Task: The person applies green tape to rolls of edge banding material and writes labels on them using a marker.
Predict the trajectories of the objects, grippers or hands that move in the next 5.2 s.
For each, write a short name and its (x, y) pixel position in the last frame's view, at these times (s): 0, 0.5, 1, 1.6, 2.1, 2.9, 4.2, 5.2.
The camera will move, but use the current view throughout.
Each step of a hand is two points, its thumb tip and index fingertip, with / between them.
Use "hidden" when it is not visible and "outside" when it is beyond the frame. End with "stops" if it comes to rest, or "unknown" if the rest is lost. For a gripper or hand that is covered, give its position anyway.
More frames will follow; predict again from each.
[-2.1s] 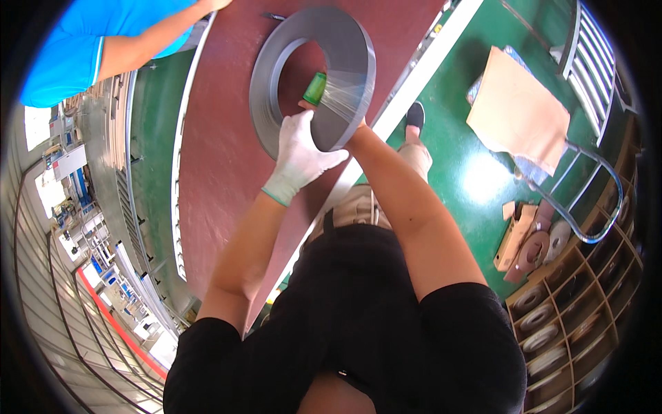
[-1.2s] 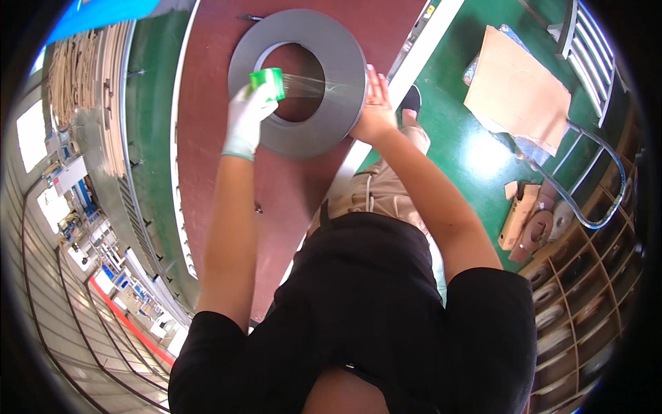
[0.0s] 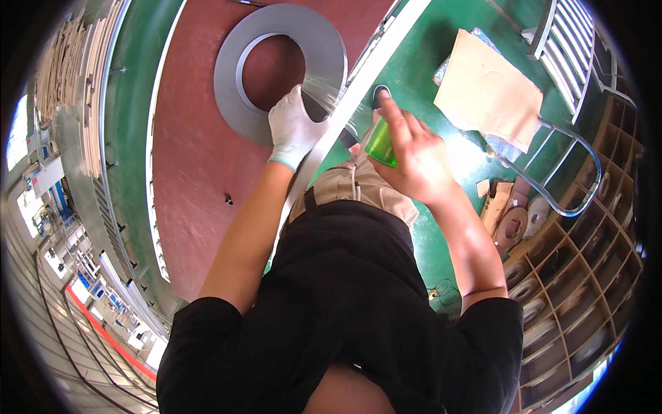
large gray edge banding roll: (279, 73) (277, 92) (265, 94) (179, 82) (220, 114) (228, 113) (258, 80) (258, 94)
green tape roll: (384, 143) (257, 108) (223, 106) (158, 158) (255, 152) hidden hidden outside
left hand: (325, 116)/(299, 87) (271, 191)/(274, 131) (222, 107)/(230, 96) (171, 169)/(152, 124) (206, 144)/(168, 113) (222, 161)/(220, 139) (248, 149)/(227, 110) (313, 118)/(300, 101)
right hand: (377, 158)/(385, 91) (268, 125)/(263, 86) (246, 124)/(233, 83) (195, 179)/(131, 139) (268, 160)/(231, 117) (266, 137)/(244, 103) (280, 130)/(261, 109) outside

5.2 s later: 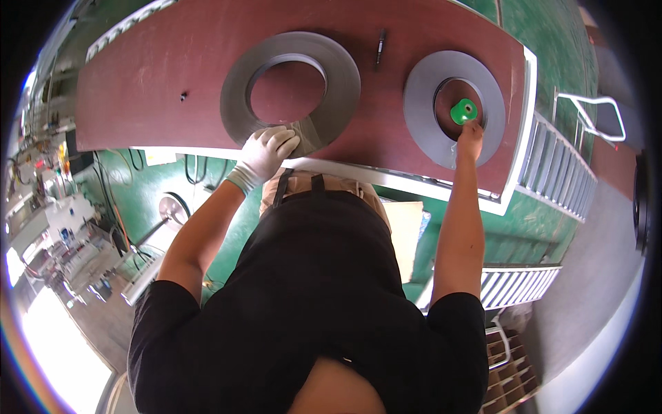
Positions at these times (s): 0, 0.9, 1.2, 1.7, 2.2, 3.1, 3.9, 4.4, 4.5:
large gray edge banding roll: (290, 93) (298, 97) (292, 99) (294, 94) (294, 94) (291, 94) (268, 127) (197, 45) (175, 34)
green tape roll: (463, 112) (455, 88) stops
black marker: (381, 48) (371, 44) (365, 69) (346, 182) (377, 207) (369, 207) (377, 158) hidden hidden
left hand: (285, 150)/(295, 136) (305, 160)/(305, 129) (302, 150)/(304, 129) (330, 192)/(337, 178) (275, 193)/(278, 184) (293, 150)/(301, 123) (216, 136)/(240, 118) (75, 129)/(110, 70) (59, 136)/(92, 73)
right hand: (466, 121)/(472, 121) (370, 59)/(388, 56) (366, 88)/(369, 88) (355, 148)/(344, 163) (448, 177)/(417, 183) (408, 207)/(397, 193) (375, 142)/(393, 124) outside unknown

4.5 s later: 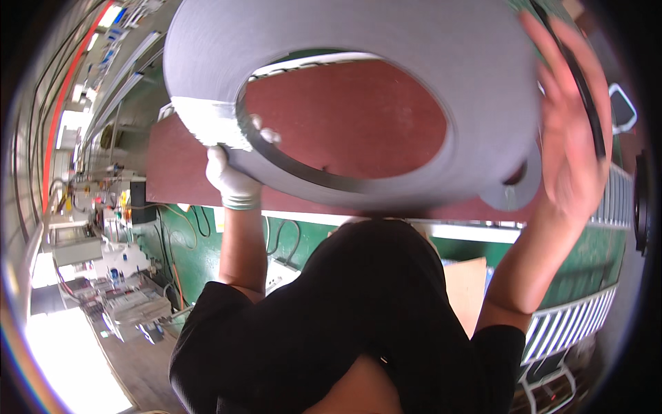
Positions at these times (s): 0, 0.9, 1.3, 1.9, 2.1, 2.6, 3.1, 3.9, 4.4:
large gray edge banding roll: (350, 103) (386, 166) (382, 163) (391, 171) (395, 168) (397, 189) (391, 178) stops
black marker: (577, 78) hidden hidden (502, 198) (499, 200) (452, 195) (440, 172) (436, 165) (434, 174)
left hand: (206, 153)/(240, 115) (195, 135)/(268, 90) (171, 133)/(239, 72) (359, 228)/(393, 165) (352, 203)/(389, 167) (382, 196)/(388, 177) (377, 188)/(379, 170) stops
right hand: (554, 118)/(542, 33) (602, 207)/(540, 125) (606, 258)/(582, 154) (504, 197)/(504, 186) (506, 204)/(496, 185) (416, 180)/(421, 181) (402, 161)/(420, 171) (398, 153)/(418, 165) (400, 157)/(418, 172)

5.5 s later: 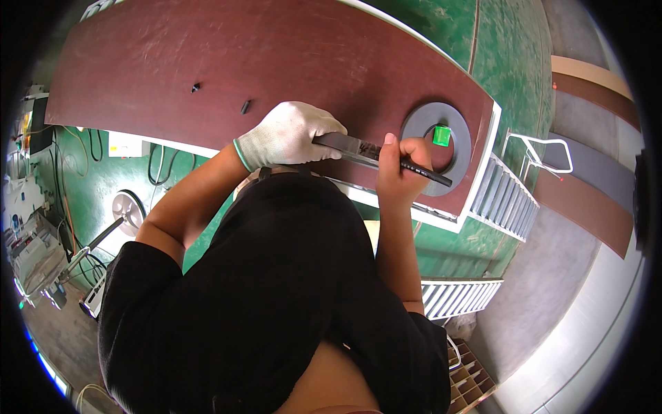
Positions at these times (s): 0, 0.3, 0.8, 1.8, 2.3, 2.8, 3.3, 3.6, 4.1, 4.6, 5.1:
large gray edge banding roll: (352, 148) (350, 146) (351, 149) (341, 147) (339, 149) (340, 149) (335, 149) stops
black marker: (414, 169) (415, 166) (424, 167) (415, 171) (414, 175) (415, 176) (420, 180) stops
left hand: (332, 156)/(340, 134) (332, 155)/(341, 133) (332, 155)/(341, 133) (325, 154)/(337, 135) (325, 155)/(336, 137) (324, 154)/(335, 137) (319, 155)/(331, 138) stops
right hand: (386, 135)/(394, 158) (386, 134)/(395, 156) (394, 138)/(403, 160) (388, 140)/(396, 161) (387, 142)/(395, 163) (385, 145)/(394, 165) (397, 150)/(404, 167) (389, 150)/(399, 167) stops

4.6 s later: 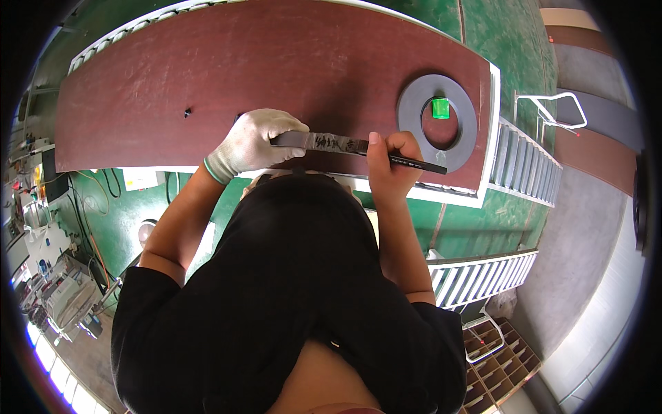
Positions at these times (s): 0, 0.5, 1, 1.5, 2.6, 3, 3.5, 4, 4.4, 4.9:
large gray edge banding roll: (326, 143) (325, 142) (330, 142) (322, 141) (310, 83) stops
gray edge banding roll: (438, 123) (438, 123) (438, 123) (438, 123) (438, 123) (436, 124) (420, 133) (424, 134) (449, 91) (427, 82)
green tape roll: (441, 109) (441, 109) (441, 109) (441, 109) (441, 109) (441, 109) (430, 117) (416, 119) stops
black marker: (405, 161) (406, 161) (418, 161) (413, 159) (416, 158) (418, 155) (391, 167) (413, 173) (472, 88) (482, 92)
left hand: (300, 154)/(304, 135) (302, 153)/(307, 134) (304, 154)/(309, 133) (300, 149)/(306, 132) (273, 51)/(263, 29) (369, 287)/(418, 247) outside (362, 213)/(402, 191) (328, 179)/(339, 156) (274, 145)/(253, 109)
right hand: (369, 134)/(382, 152) (372, 134)/(385, 152) (389, 130)/(396, 150) (383, 131)/(392, 147) (411, 145)/(414, 141) (410, 150)/(428, 139) (384, 172)/(403, 145) (406, 179)/(414, 151) (457, 89)/(457, 80) (523, 70)/(474, 48)

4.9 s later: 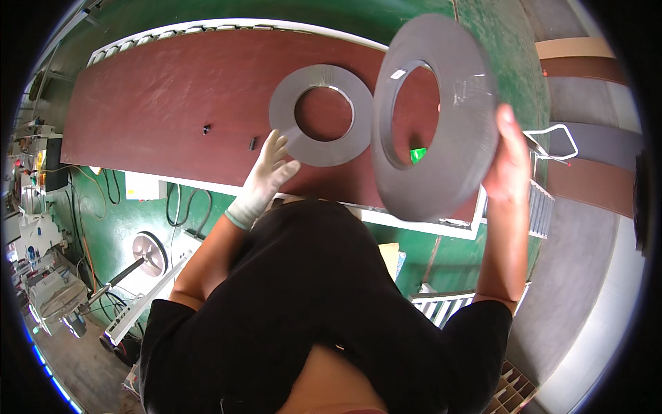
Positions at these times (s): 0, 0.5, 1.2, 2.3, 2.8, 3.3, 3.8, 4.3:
gray edge banding roll: (431, 118) (356, 143) (339, 157) (346, 137) (341, 138) stops
black marker: (476, 126) (500, 133) (414, 122) (405, 155) (396, 149) (403, 153) stops
left hand: (297, 166)/(276, 133) (290, 119)/(305, 106) (293, 151)/(309, 142) (336, 153)/(341, 134) stops
right hand: (508, 104)/(471, 89) (471, 70)/(406, 58) (355, 118)/(332, 111) (364, 135)/(383, 146) (360, 126)/(379, 144) (365, 129)/(383, 148) stops

